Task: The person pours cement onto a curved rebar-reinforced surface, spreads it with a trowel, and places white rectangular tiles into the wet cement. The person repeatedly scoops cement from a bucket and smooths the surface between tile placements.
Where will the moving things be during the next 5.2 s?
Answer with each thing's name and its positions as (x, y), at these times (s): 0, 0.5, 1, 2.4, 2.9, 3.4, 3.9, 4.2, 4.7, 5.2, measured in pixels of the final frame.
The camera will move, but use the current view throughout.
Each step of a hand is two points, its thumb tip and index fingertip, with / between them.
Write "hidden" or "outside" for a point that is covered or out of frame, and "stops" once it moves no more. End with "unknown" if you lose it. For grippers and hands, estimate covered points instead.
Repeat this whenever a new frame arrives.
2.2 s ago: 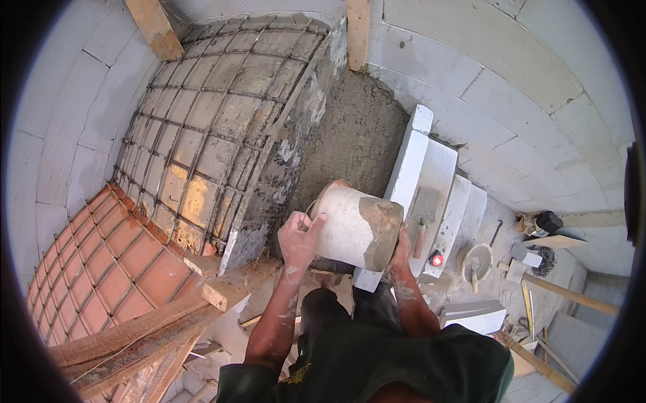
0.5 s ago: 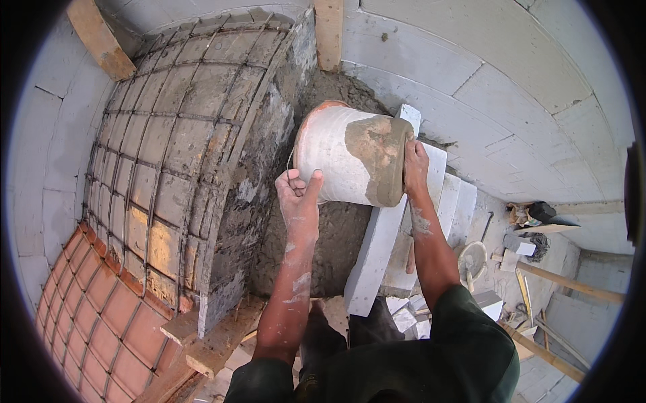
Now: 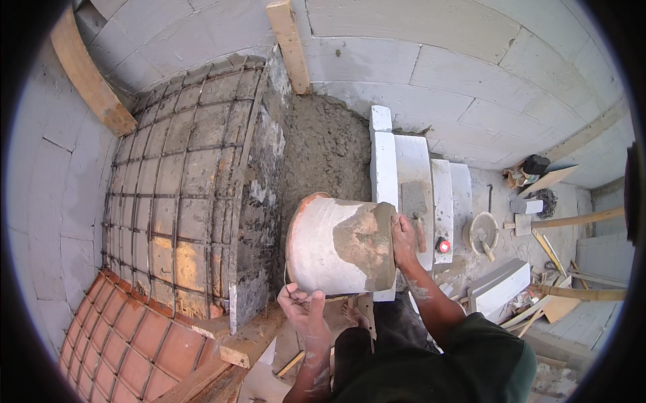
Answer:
cement-stained bucket with orange rim: (341, 245) (342, 263) (340, 268) (212, 87) (187, 101) (188, 115) (347, 164) (451, 303) (426, 367) (424, 384)
left hand: (317, 288)/(295, 282) (294, 293)/(293, 291) (289, 306)/(289, 302) (92, 200)/(129, 148) (157, 217)/(165, 187) (152, 231)/(165, 200) (294, 216)/(279, 195) (472, 333)/(466, 328) (431, 386)/(420, 383) (418, 354)/(413, 343)
right hand: (381, 212)/(380, 216) (379, 231)/(386, 230) (386, 234)/(386, 232) outside (156, 34)/outside (180, 32)/(206, 13) (416, 145)/(392, 133) (461, 306)/(452, 290) (411, 383)/(420, 383) outside

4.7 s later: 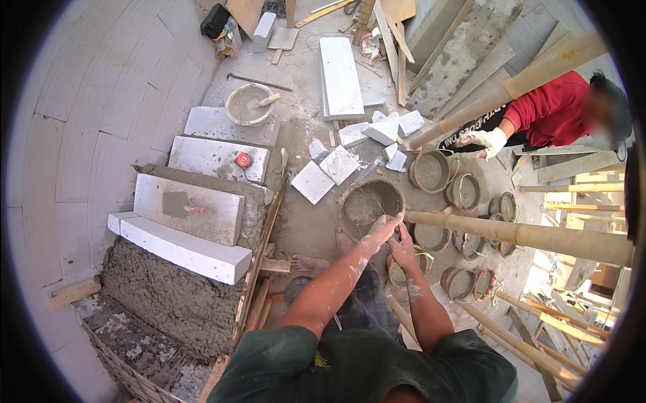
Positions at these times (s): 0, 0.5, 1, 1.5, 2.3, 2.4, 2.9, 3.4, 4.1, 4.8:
cement-stained bucket with orange rim: (371, 210) (415, 198) hidden hidden hidden hidden hidden hidden hidden hidden
rectangular trowel with reddish handle: (183, 207) (183, 207) (183, 207) (152, 223) (130, 250) (131, 241) (153, 262) (152, 254) (139, 259) (220, 287)
left hand: (402, 209)/(398, 217) (346, 221)/(336, 220) (269, 288)/(271, 287) (261, 310)/(268, 309) (236, 298)/(238, 296) (232, 294)/(237, 291) (221, 291)/(227, 289) (229, 289)/(234, 287) (258, 285)/(259, 283) (257, 278)/(257, 269)
right hand: (388, 233)/(395, 218) (452, 205)/(452, 201) (223, 211)/(221, 196) (162, 239)/(167, 236) (138, 254)/(147, 255) (139, 248)/(146, 247) (162, 268)/(169, 266) (164, 259)/(169, 255) (145, 259)/(151, 258) (238, 296)/(243, 286)

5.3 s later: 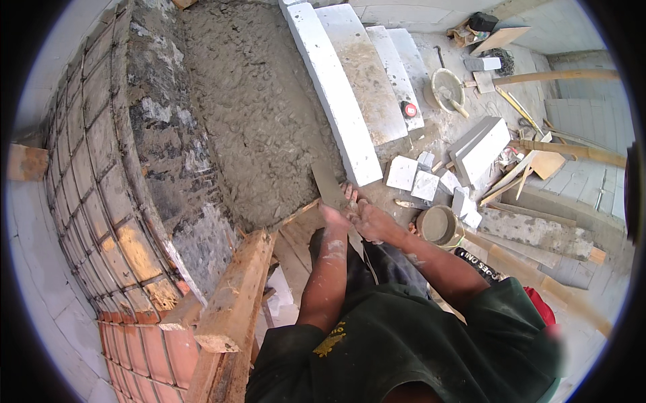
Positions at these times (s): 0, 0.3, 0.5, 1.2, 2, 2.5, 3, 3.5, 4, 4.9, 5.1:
rectangular trowel with reddish handle: (330, 187) (335, 186) (328, 175) (326, 196) (395, 227) (408, 223) (428, 191) (414, 181) (411, 179) (408, 179) (405, 168)
small white block offcut: (426, 159) (426, 159) (426, 159) (426, 159) (426, 159) (442, 167) (396, 210) (332, 162) (334, 169) (334, 180) (331, 205)
left hand: (321, 191)/(338, 182) (325, 192)/(342, 183) (322, 192)/(338, 184) (335, 217)/(336, 205) (416, 175)/(422, 161) (439, 178)/(438, 154) (398, 233)/(375, 190) (333, 184)/(320, 140) (335, 189)/(328, 147) (338, 199)/(319, 160) (341, 224)/(312, 185)
right hand: (350, 216)/(361, 212) (355, 214)/(363, 208) (351, 205)/(357, 201) (355, 230)/(358, 220) (393, 222)/(389, 225) (407, 219)/(403, 223) (424, 210)/(424, 214) (410, 205)/(410, 211) (407, 204)/(407, 211) stops

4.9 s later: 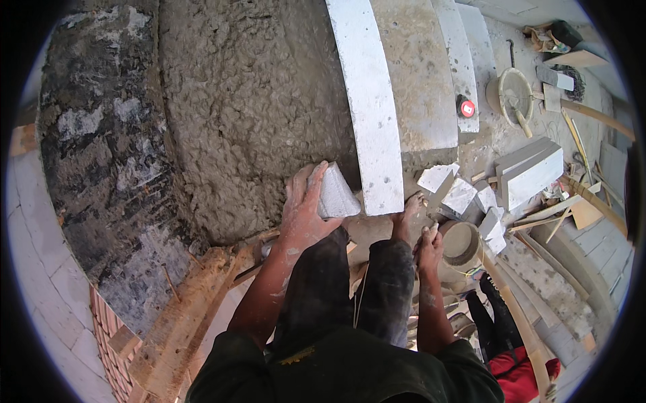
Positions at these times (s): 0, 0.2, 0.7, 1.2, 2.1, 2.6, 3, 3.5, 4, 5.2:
rectangular trowel with reddish handle: (440, 196) (440, 187) (225, 235) (261, 200) (327, 196) (421, 201) (443, 189) (449, 184) (437, 170) (422, 220)
small white block offcut: (337, 192) (323, 229) (337, 248) (334, 248) (330, 247) (343, 184) (339, 181) stops
left hand: (339, 215)/(324, 162) (332, 252)/(304, 198) (334, 260)/(323, 236) (343, 255)/(325, 217) (337, 262)/(325, 219) (338, 204)/(337, 153) (334, 204)/(333, 151) (326, 203)/(325, 151) stops
right hand: (426, 228)/(426, 236) (426, 230)/(425, 237) (279, 266)/(279, 262) (306, 233)/(309, 235) (347, 243)/(342, 255) (428, 253)/(412, 253) (444, 239)/(428, 241) (451, 234)/(435, 234) (441, 221)/(425, 222) (400, 246)/(400, 254)

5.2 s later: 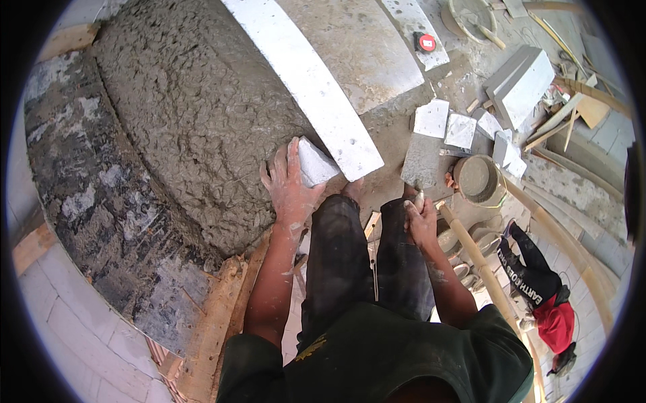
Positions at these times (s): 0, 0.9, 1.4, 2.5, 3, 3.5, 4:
rectangular trowel with reddish handle: (421, 167) (381, 185) (365, 200) (437, 183) (483, 201) (468, 108) (463, 70)
small white block offcut: (315, 163) (295, 153) (302, 152) (292, 164) (311, 162) (303, 168) (303, 168)
left hand: (321, 183)/(294, 139) (316, 178)/(289, 133) (324, 182)/(291, 133) (302, 160)/(280, 142) (322, 135)/(288, 118) (443, 132)/(423, 106) (448, 124)/(431, 112)
right hand: (408, 201)/(412, 208) (362, 218)/(370, 216) (359, 234)/(360, 225) (407, 219)/(413, 220) (456, 225)/(459, 226) (448, 133)/(450, 136) (486, 27)/(490, 25)

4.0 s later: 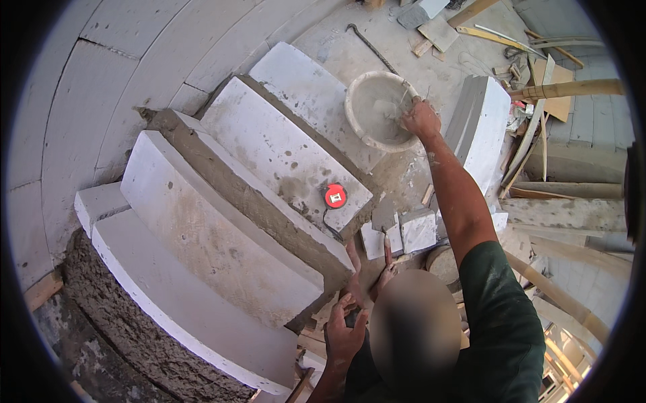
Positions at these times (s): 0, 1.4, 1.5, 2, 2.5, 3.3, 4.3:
white mortar pail: (384, 111) (432, 216) (437, 246) (274, 387) (264, 401) (281, 402) outside
mortar-coated trowel with pale handle: (406, 103) (439, 233) (447, 263) outside (196, 383) (80, 226) (95, 277)
left hand: (366, 310)/(349, 296) (404, 265)/(393, 243) (406, 304)/(390, 281) outside outside outside outside
right hand: (409, 113)/(413, 105) (454, 270)/(451, 251) (461, 306)/(453, 283) outside outside (85, 224)/(84, 217) (105, 285)/(100, 274)

